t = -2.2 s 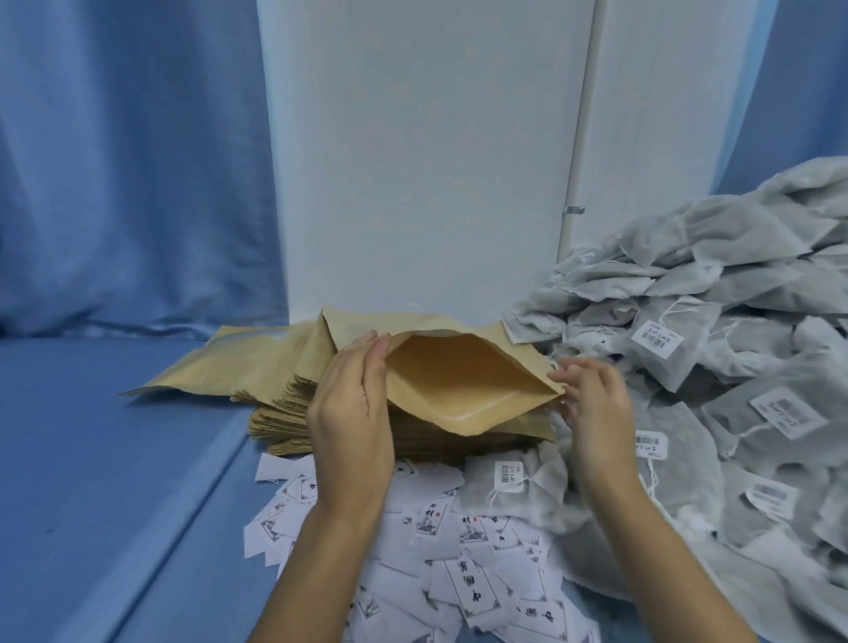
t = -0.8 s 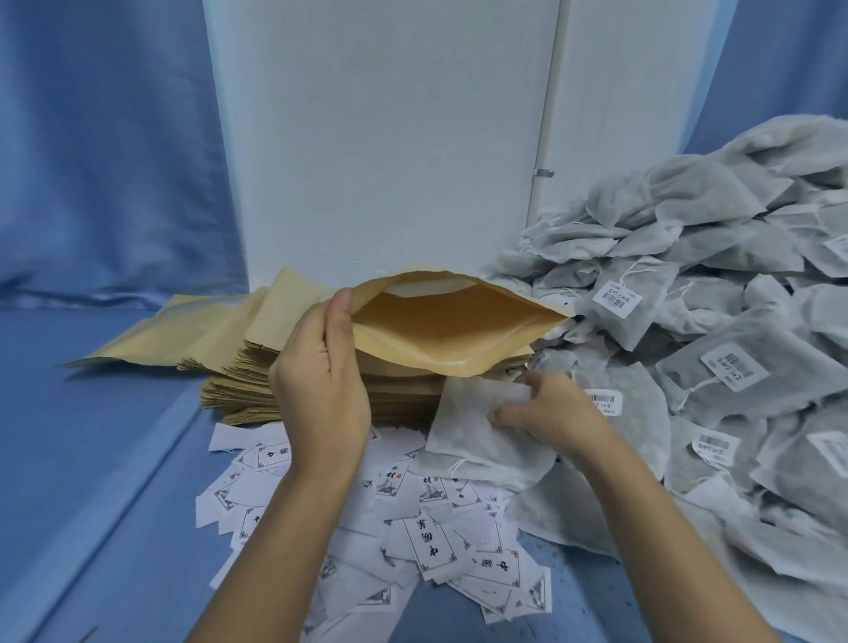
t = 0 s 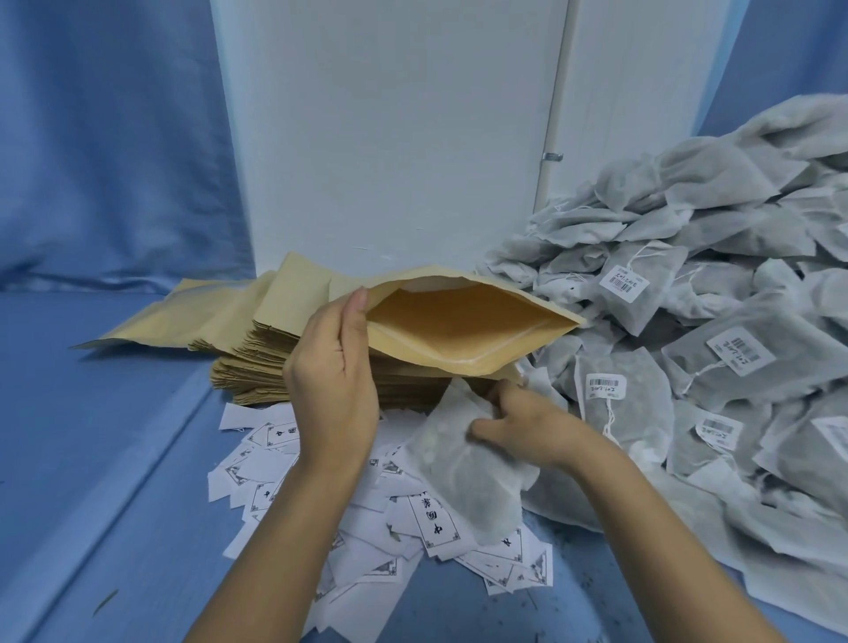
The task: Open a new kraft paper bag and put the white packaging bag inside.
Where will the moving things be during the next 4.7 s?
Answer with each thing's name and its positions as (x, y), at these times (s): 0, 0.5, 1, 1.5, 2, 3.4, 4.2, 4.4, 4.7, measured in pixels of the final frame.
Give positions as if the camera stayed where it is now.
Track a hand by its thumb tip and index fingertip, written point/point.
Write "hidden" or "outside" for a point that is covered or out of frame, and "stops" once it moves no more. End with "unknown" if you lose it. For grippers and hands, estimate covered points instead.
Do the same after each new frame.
kraft paper bag: (464, 318) (458, 302) (433, 310) (437, 313) (438, 312) (474, 314) stops
bunch of white sachets: (470, 457) (474, 416) (482, 359) hidden hidden (449, 305) stops
bunch of white sachets: hidden hidden (497, 436) (497, 436) (497, 436) (521, 401) (486, 439) (495, 428) (516, 405)
left hand: (350, 299)/(367, 323) (335, 284)/(356, 314) (353, 299)/(361, 280) (406, 316)/(411, 299) (394, 310)/(400, 292) (389, 291)/(404, 319) (391, 293)/(403, 321) (388, 295)/(403, 321) (398, 301)/(408, 296)
right hand: (460, 417)/(485, 403) (465, 381)/(479, 343) (498, 352)/(469, 351) (437, 311)/(428, 319) (428, 310)/(422, 330) (549, 366)/(545, 364) (486, 420)/(523, 377) (494, 403)/(533, 349) (527, 385)/(513, 355)

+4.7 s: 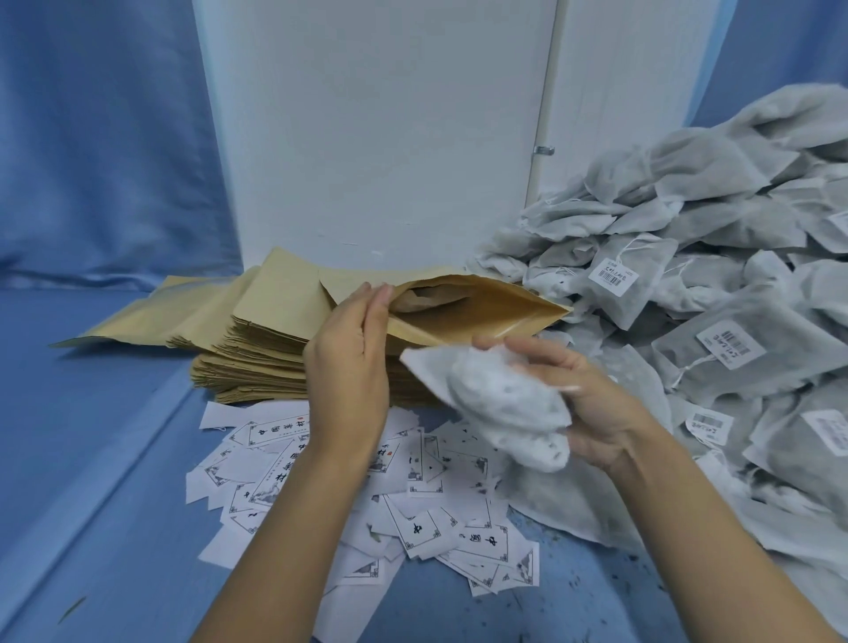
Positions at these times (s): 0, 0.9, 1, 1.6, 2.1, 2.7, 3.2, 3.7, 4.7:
kraft paper bag: (453, 308) (425, 293) (423, 294) (443, 305) (464, 313) (464, 317) (457, 311) (430, 302) (434, 302)
bunch of white sachets: (497, 400) (449, 331) (444, 331) (461, 324) (479, 317) (478, 319) (463, 314) hidden hidden
white sachet: (572, 504) (572, 504) (572, 504) (572, 504) (572, 504) (579, 473) (562, 408) (476, 323) hidden
left hand: (379, 295)/(391, 289) (415, 315)/(421, 301) (412, 310)/(418, 299) (420, 316)/(425, 306) (445, 331)/(444, 313) (434, 327)/(438, 307) (420, 316)/(426, 301) (420, 318)/(429, 304) (388, 303)/(389, 291)
right hand: (512, 381)/(498, 350) (468, 304)/(453, 325) (478, 308)/(471, 330) (436, 302)/(427, 313) (511, 409)/(496, 439) (508, 448)/(489, 408) (526, 347)/(507, 342) (489, 328)/(502, 306) (440, 315)/(428, 322)

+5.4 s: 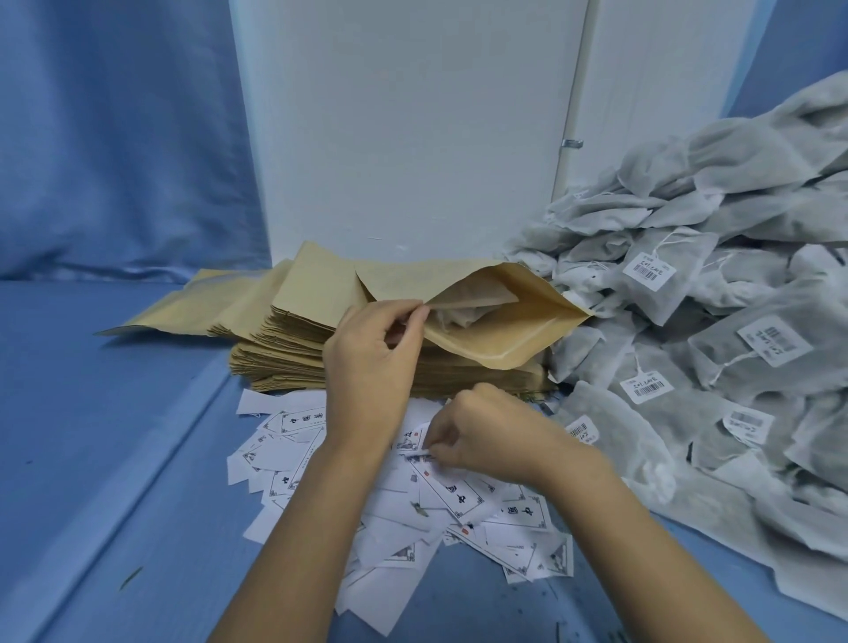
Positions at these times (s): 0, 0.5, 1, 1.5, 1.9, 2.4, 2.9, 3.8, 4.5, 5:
kraft paper bag: (466, 305) (469, 299) (461, 295) (463, 301) (457, 307) (450, 310) (439, 311) (386, 309) (359, 304) (366, 301)
printed paper label: (416, 441) (475, 323) hidden hidden hidden hidden hidden hidden hidden hidden
left hand: (421, 305)/(424, 301) (420, 311)/(430, 303) (431, 312)/(440, 302) (418, 317)/(401, 313) (422, 350)/(408, 358) (411, 340)/(411, 352) (415, 343)/(413, 356) (406, 338)/(396, 353) (431, 358)/(421, 377) (419, 347)/(408, 366)
right hand: (434, 442)/(422, 446) (506, 322)/(496, 314) (456, 310)/(472, 328) (428, 334)/(421, 405) (426, 345)/(417, 355) (435, 340)/(439, 364) (443, 348)/(456, 367) (442, 359)/(455, 376) (437, 366)/(443, 379) (445, 363)/(462, 376)

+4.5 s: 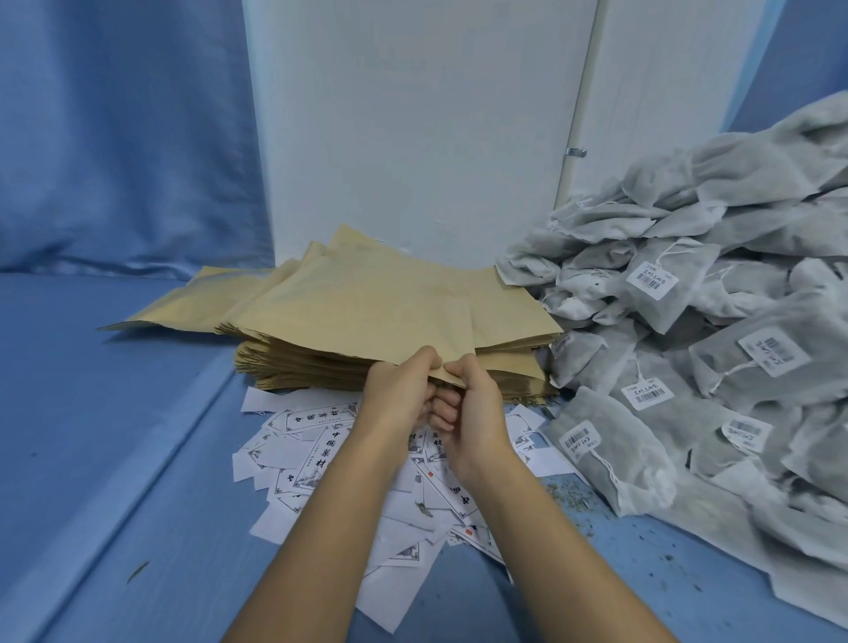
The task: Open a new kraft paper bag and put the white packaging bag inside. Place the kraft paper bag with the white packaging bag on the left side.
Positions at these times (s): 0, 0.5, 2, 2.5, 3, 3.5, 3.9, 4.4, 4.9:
kraft paper bag: (368, 305) (375, 302) (432, 317) (450, 315) (434, 318) (369, 300) (219, 235) (136, 282) (123, 298)
left hand: (438, 360)/(429, 378) (426, 349)/(415, 368) (426, 354)/(426, 380) (391, 349)/(385, 366) (356, 349)/(372, 363) (364, 331)/(361, 315) (210, 286)/(194, 266) (156, 273)/(207, 275) (222, 295)/(232, 279)
right hand: (443, 369)/(449, 381) (451, 366)/(468, 379) (438, 361)/(437, 378) (441, 354)/(443, 372) (438, 366)/(442, 377) (446, 364)/(453, 348) (276, 280)/(283, 250) (180, 282)/(168, 275) (361, 294)/(347, 272)

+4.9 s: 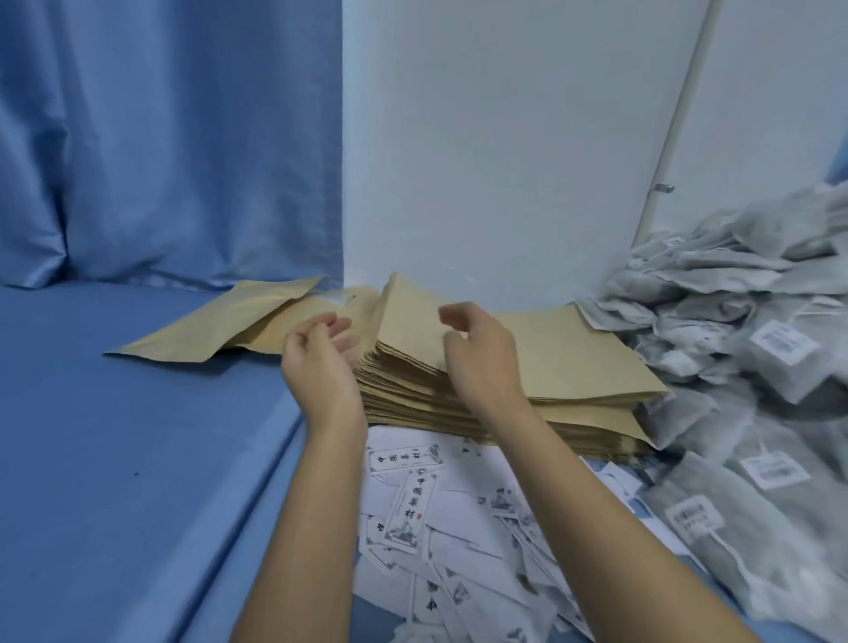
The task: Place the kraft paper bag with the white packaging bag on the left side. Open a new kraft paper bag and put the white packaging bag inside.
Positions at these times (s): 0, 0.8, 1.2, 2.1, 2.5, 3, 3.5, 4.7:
kraft paper bag: (530, 351) (489, 352) (476, 198) (498, 351) (516, 350) (520, 355) (525, 361) (497, 350)
left hand: (321, 330)/(333, 316) (384, 335)/(405, 335) (428, 283)/(436, 220) (545, 412)/(543, 410) (545, 406)/(550, 399) (538, 453)/(557, 431) (469, 408)/(476, 353) (464, 410)/(474, 385)
right hand: (455, 337)/(438, 311) (503, 411)/(464, 378) (515, 412)/(504, 352) (552, 423)/(582, 427) (544, 416)/(560, 402) (551, 417)/(563, 416) (564, 417)/(565, 420) (595, 422)/(555, 363)

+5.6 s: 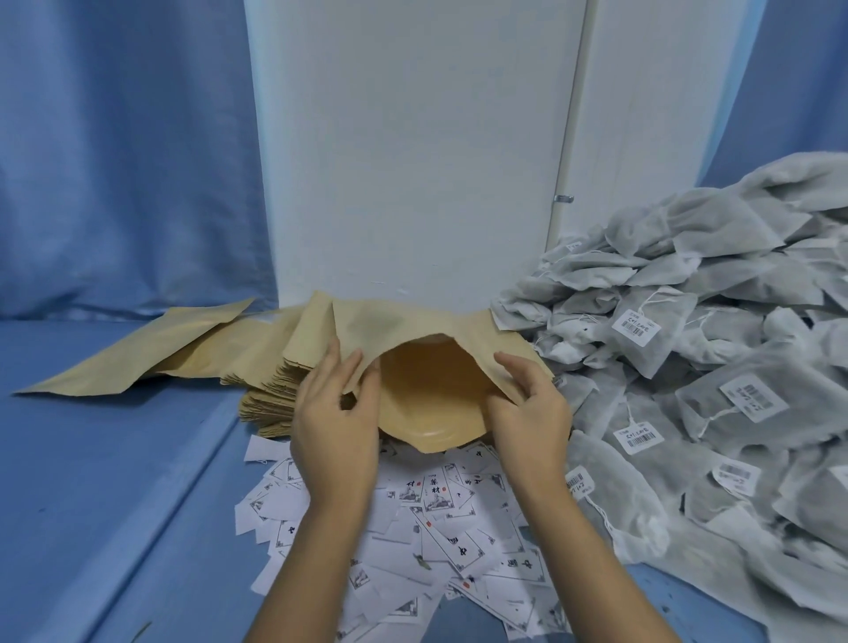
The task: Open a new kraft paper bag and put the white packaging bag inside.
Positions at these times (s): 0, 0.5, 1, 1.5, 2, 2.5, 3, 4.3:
kraft paper bag: (431, 369) (432, 369) (466, 354) (483, 348) (481, 348) (486, 350) (484, 349) (469, 337)
white sachets with barcode tag: (616, 499) (616, 499) (616, 499) (599, 499) (567, 409) (564, 429) (557, 448) (551, 439)
left hand: (370, 365)/(363, 343) (389, 362)/(389, 326) (393, 343)/(392, 316) (406, 329)/(400, 310) (401, 331)/(397, 309) (405, 331)/(401, 315) (404, 332)/(405, 316) (399, 336)/(394, 313)
right hand: (495, 404)/(494, 350) (509, 366)/(502, 341) (550, 385)/(536, 403) (580, 471)/(583, 441) (589, 401)/(585, 402) (555, 390)/(562, 382) (533, 417)/(567, 427) (568, 437)/(526, 408)

